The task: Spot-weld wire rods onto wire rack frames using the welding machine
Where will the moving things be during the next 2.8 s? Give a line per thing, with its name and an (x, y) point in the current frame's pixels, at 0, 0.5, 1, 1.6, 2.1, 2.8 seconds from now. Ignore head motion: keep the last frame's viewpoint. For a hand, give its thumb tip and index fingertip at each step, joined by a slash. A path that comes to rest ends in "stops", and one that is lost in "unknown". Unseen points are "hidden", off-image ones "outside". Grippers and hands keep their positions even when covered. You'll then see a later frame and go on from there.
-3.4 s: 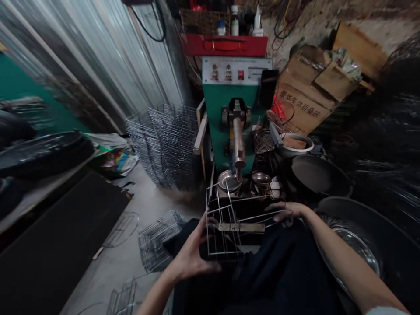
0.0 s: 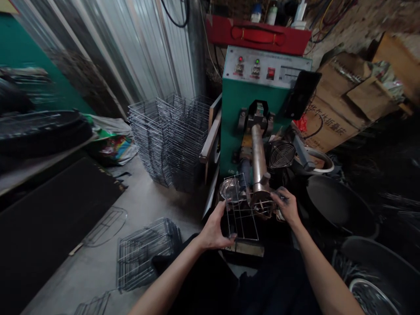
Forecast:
wire rack frame: (245, 211) (246, 236) outside outside outside (266, 307)
left hand: (233, 234)/(231, 199) (233, 276)/(222, 231) outside (240, 225)/(242, 225) (236, 214)/(235, 219) (234, 209)/(232, 216)
right hand: (270, 193)/(277, 201) (299, 219)/(296, 208) (301, 244)/(290, 237) (281, 232)/(275, 228) (274, 222)/(269, 216) (271, 214)/(267, 209)

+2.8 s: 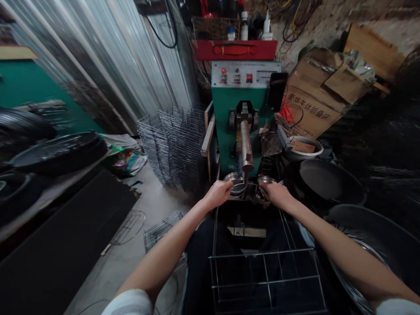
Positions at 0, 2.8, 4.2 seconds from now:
wire rack frame: (261, 252) hidden (224, 201)
right hand: (262, 189)/(259, 187) (338, 223)/(335, 219) (250, 191)/(243, 188)

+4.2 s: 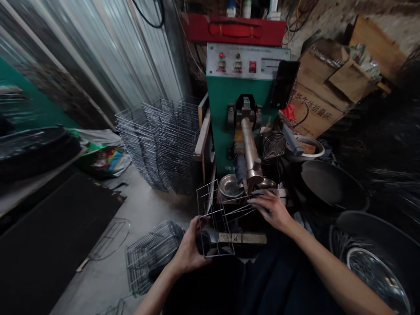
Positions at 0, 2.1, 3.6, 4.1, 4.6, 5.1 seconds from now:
wire rack frame: (224, 217) (236, 214) (219, 181) (216, 181) (216, 173) (215, 171)
thin wire rod: (238, 210) (267, 233) (238, 201) (236, 203) (235, 197) (234, 196)
left hand: (211, 249)/(205, 218) (220, 262)/(201, 206) (204, 231)/(182, 180) (199, 219)/(184, 176) (192, 201)/(184, 164) (194, 195)/(186, 160)
right hand: (255, 204)/(246, 201) (297, 235)/(290, 227) (255, 203)/(245, 201) (263, 201)/(254, 200) (264, 198)/(253, 195) (258, 194)/(253, 192)

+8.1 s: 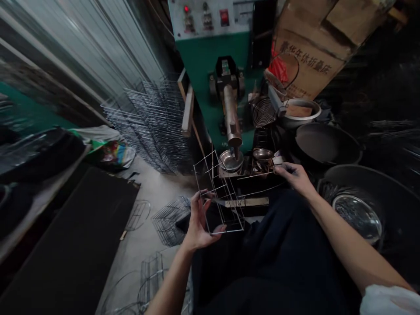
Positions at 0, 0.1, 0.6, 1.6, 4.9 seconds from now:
wire rack frame: (224, 191) (223, 189) (231, 180) (234, 170) (229, 182)
thin wire rod: (246, 179) (245, 181) (244, 176) (243, 163) (237, 176)
left hand: (223, 224)/(204, 192) (222, 223)/(203, 191) (228, 208)/(213, 179) (229, 191)/(217, 166) (224, 208)/(209, 179)
right hand: (274, 168)/(284, 177) (272, 168)/(286, 176) (265, 162)/(278, 169) (260, 152)/(270, 158) unknown

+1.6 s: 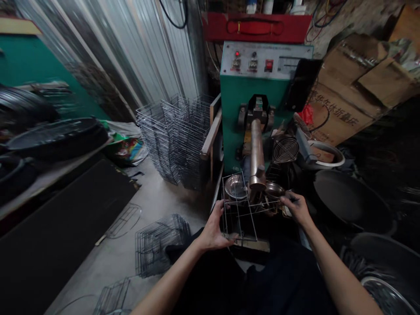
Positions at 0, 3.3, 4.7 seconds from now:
wire rack frame: (245, 210) (238, 226) (247, 219)
thin wire rod: (257, 205) (249, 222) hidden
left hand: (235, 236)/(228, 201) (225, 261)/(216, 216) (234, 249)/(226, 211)

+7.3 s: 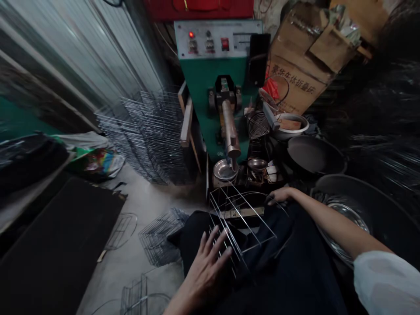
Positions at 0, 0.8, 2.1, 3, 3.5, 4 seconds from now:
wire rack frame: (244, 226) (231, 193) (234, 188) (237, 185) (232, 183) (231, 181)
left hand: (224, 271)/(232, 249) (225, 220)/(214, 193) (228, 211)/(217, 183) (229, 209)/(220, 182) (227, 206)/(219, 182) (227, 200)/(216, 177)
right hand: (267, 209)/(266, 206) (255, 174)/(261, 180) (251, 165)/(260, 170) (261, 170)/(263, 173) (249, 166)/(255, 170) (246, 164)/(254, 168)

